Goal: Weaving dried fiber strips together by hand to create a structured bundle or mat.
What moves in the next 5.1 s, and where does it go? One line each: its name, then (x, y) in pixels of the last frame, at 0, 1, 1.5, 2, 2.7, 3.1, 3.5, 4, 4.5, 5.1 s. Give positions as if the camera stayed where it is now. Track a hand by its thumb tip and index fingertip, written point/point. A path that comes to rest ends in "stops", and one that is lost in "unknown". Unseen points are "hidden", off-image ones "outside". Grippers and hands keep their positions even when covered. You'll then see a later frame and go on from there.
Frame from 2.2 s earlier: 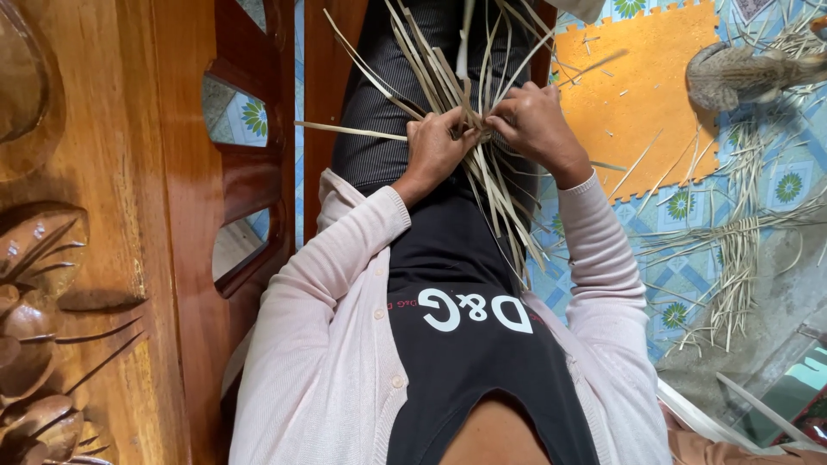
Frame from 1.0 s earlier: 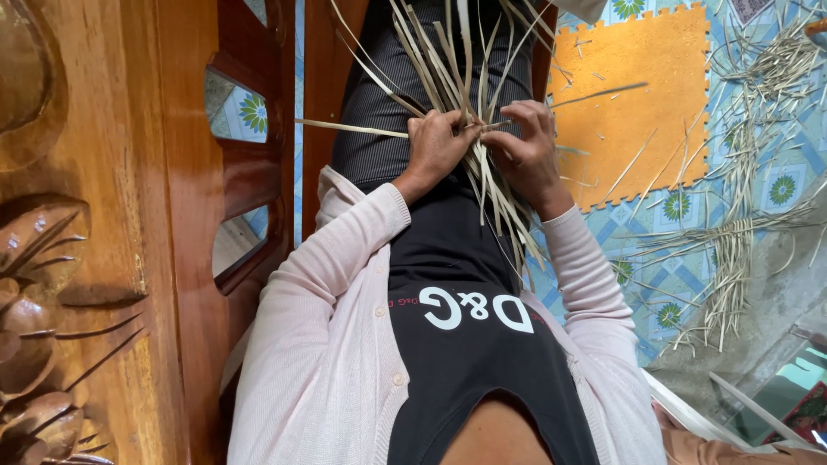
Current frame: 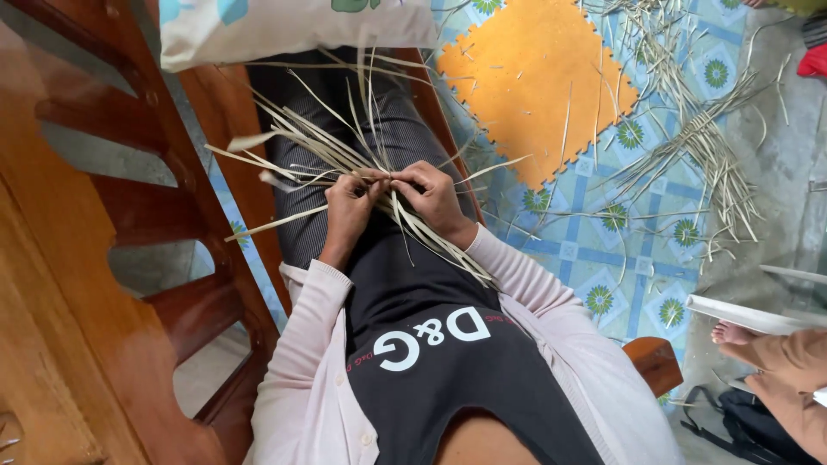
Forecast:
woven bundle of dried fiber strips: (384, 186) (372, 180) (374, 178) (368, 174) (374, 181) (372, 184) (369, 183) (380, 182) (376, 187) (372, 187)
left hand: (395, 180)/(377, 191) (377, 172)/(374, 167) (381, 170)/(380, 166) (355, 165)/(345, 154) (362, 183)/(364, 179) (363, 187)/(364, 180) (363, 190)/(365, 183) (364, 190)/(366, 182) (365, 186)/(368, 178) (365, 189)/(369, 188)
right hand: (391, 181)/(390, 175) (407, 213)/(392, 168) (429, 217)/(413, 178) (388, 189)/(380, 152) (380, 204)/(377, 181) (382, 196)/(386, 177) (358, 156)/(357, 152) (390, 182)/(382, 172) (379, 207)/(393, 199) (355, 161)/(344, 164)

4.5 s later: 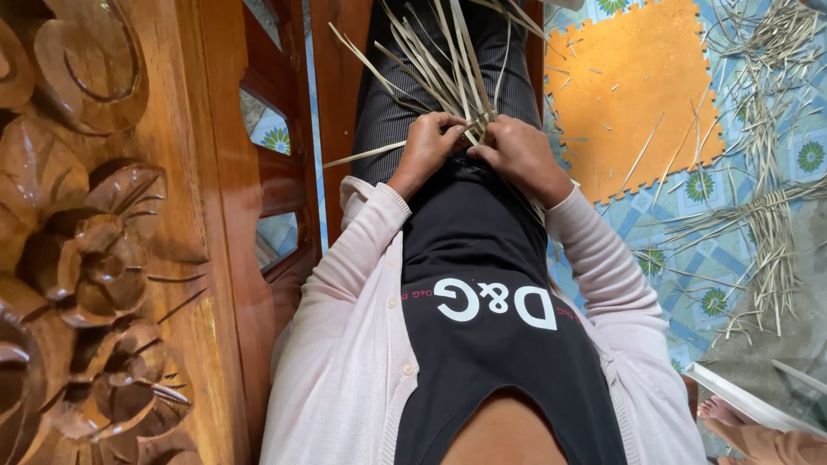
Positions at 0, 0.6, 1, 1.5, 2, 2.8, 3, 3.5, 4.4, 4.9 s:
woven bundle of dried fiber strips: (474, 129) (478, 125) (470, 121) (469, 118) (474, 124) (478, 123) (479, 118) (482, 101) (468, 80) (473, 74)
left hand: (462, 126)/(467, 119) (463, 128)/(467, 128) (463, 126)/(465, 118) (467, 127)/(468, 118) (463, 126)/(463, 119) (472, 121)/(469, 120) (472, 120)/(470, 120) (470, 103)/(467, 107) (448, 75)/(447, 62) (464, 113)/(474, 97)
right hand: (472, 150)/(488, 147) (484, 86)/(469, 88) (468, 112)/(471, 110) (464, 109)/(466, 104) (472, 135)/(468, 134) (480, 136)/(489, 139) (476, 120)/(483, 131) (510, 63)/(515, 59) (464, 98)/(482, 71) (465, 77)/(471, 73)

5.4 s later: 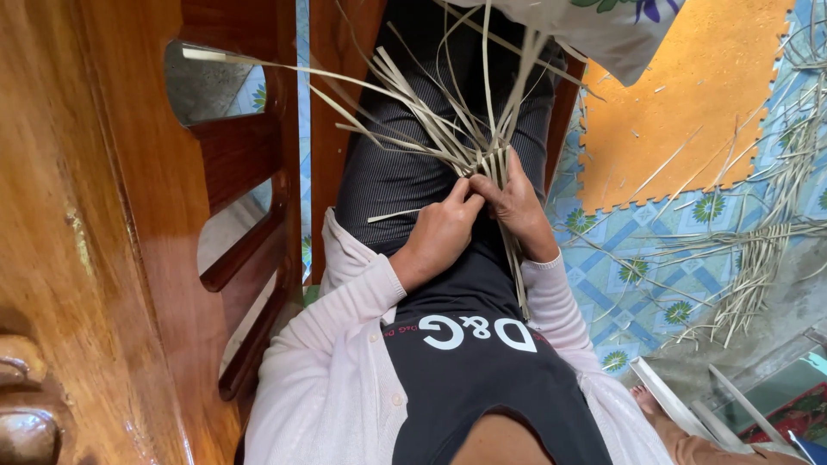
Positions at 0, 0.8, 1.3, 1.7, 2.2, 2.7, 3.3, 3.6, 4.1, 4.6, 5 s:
woven bundle of dried fiber strips: (487, 159) (489, 164) (486, 169) (478, 172) (480, 183) (487, 184) (482, 191) (482, 197) (472, 197) (473, 204) (471, 210)
left hand: (471, 209)/(480, 202) (477, 171)/(483, 162) (467, 163)/(477, 160) (465, 157)/(464, 162) (390, 81)/(404, 85) (436, 161)/(438, 151) (443, 180)/(457, 186) (470, 203)/(467, 196) (442, 178)/(449, 186) (465, 222)/(457, 213) (470, 211)/(460, 203)
right hand: (472, 173)/(488, 139) (484, 175)/(500, 137) (487, 181)/(498, 147) (486, 186)/(495, 142) (488, 197)/(500, 154) (487, 195)/(497, 172) (494, 199)/(482, 199) (487, 206)/(477, 203) (481, 207)/(471, 204) (481, 210)/(471, 204) (460, 232)/(461, 213)

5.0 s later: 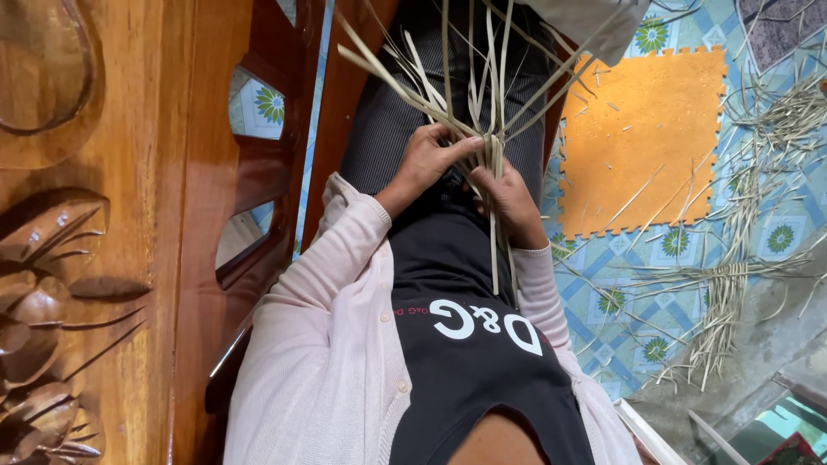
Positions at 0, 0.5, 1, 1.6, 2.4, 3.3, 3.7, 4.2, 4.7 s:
woven bundle of dried fiber strips: (485, 147) (498, 146) (462, 154) (448, 152) (438, 149) (440, 149) (458, 152) (438, 118) (471, 152)
left hand: (486, 142)/(474, 142) (476, 149)/(435, 140) (472, 123)/(422, 107) (477, 131)/(466, 110) (427, 99)/(443, 124) (432, 104)/(446, 127) (464, 112)/(463, 119) (423, 74)/(424, 80) (469, 110)/(471, 117)
right hand: (473, 168)/(472, 157) (498, 165)/(524, 116) (473, 185)/(483, 129) (467, 175)/(457, 137) (451, 201)/(458, 159) (451, 200)/(472, 148) (463, 192)/(468, 162) (522, 201)/(522, 159) (497, 155)/(508, 118)

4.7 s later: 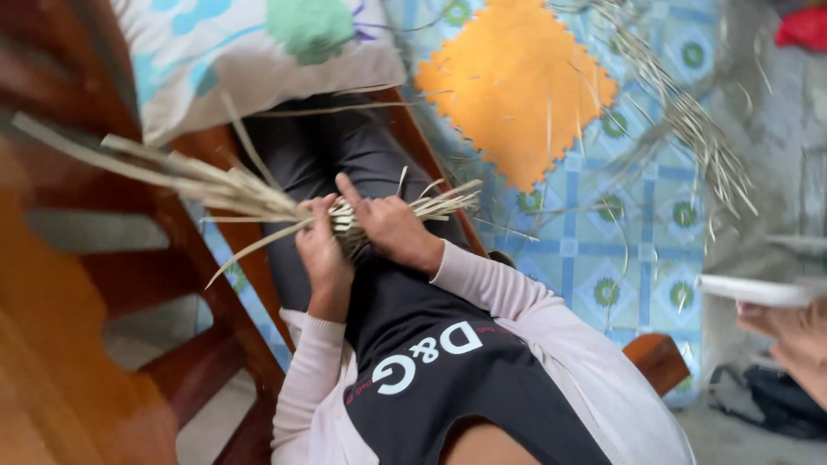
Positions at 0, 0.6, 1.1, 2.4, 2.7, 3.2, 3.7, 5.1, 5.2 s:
woven bundle of dried fiber strips: (342, 220) (353, 224) (357, 203) (363, 200) (363, 201) (362, 203) (360, 204) (355, 196) (347, 200)
left hand: (321, 192)/(330, 193) (271, 194)/(267, 192) (227, 255)/(103, 308) (347, 220)/(341, 213) (347, 219)/(342, 214) (351, 214)/(343, 212) (353, 211)/(341, 217) (330, 211)/(260, 200) (325, 212)/(261, 199)
right hand: (360, 209)/(338, 184) (374, 243)/(371, 252) (367, 228)/(372, 236) (371, 216)/(370, 227) (371, 216)/(370, 228) (369, 221)/(370, 234) (366, 227)/(368, 236) (370, 211)/(378, 212) (375, 216)/(379, 208)

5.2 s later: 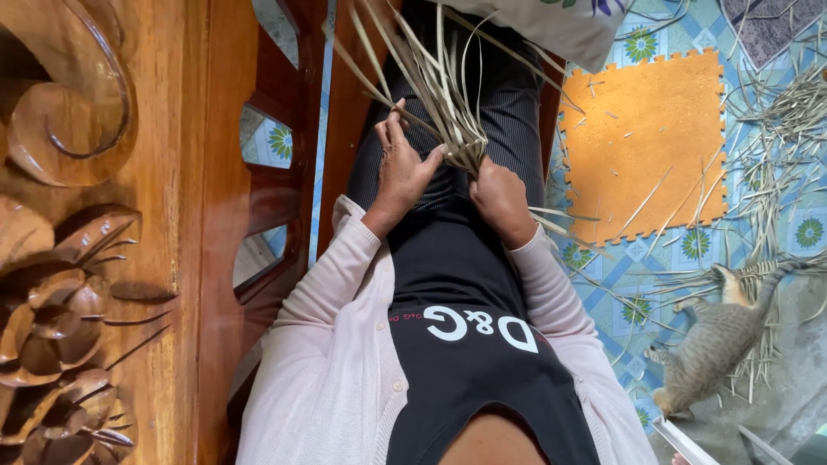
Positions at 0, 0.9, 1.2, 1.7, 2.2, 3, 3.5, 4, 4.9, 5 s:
woven bundle of dried fiber strips: (467, 150) (457, 148) (454, 148) (449, 152) (460, 150) (464, 152) (487, 145) (480, 151) stops
left hand: (447, 148)/(401, 100) (431, 156)/(440, 144) (451, 136)/(441, 159) (413, 114)/(414, 114) (416, 118)/(419, 106) (452, 151)/(448, 141) (454, 142)/(461, 138) (464, 161)/(462, 148) (463, 156)/(448, 154) (465, 157)/(448, 156)
right hand: (476, 179)/(483, 175) (478, 158)/(483, 153) (476, 160)/(480, 147) (476, 175)/(474, 161) (471, 177)/(457, 167) (468, 174)/(458, 170) (482, 157)/(464, 177) (473, 169)/(462, 178) (462, 176)/(451, 183) (461, 178)/(448, 179)

